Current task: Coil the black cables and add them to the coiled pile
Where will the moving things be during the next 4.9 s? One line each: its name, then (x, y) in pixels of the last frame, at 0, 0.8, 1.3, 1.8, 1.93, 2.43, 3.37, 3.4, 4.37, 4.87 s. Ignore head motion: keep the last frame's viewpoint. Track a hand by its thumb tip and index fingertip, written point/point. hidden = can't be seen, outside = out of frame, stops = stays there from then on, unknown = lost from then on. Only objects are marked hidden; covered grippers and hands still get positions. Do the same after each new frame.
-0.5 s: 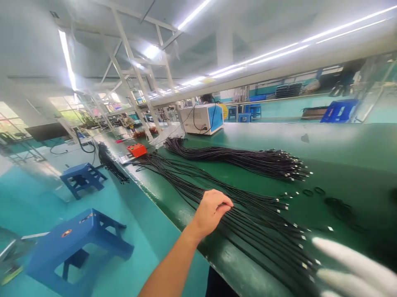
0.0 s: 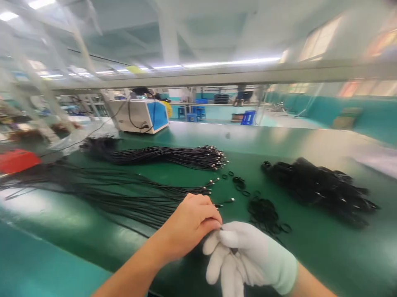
black cable: (149, 238) (270, 227) (248, 240) (255, 227) (251, 229) (247, 251) (242, 245) (243, 242) (233, 265) (237, 233)
right hand: (225, 234)/(209, 253) (296, 176)/(290, 176) (258, 237)/(227, 235) (266, 204)/(257, 207) (260, 198)/(248, 199) (263, 254)/(242, 244) (258, 238)/(243, 229) (258, 230)/(245, 224) (235, 252)/(215, 238) (236, 215)/(224, 207)

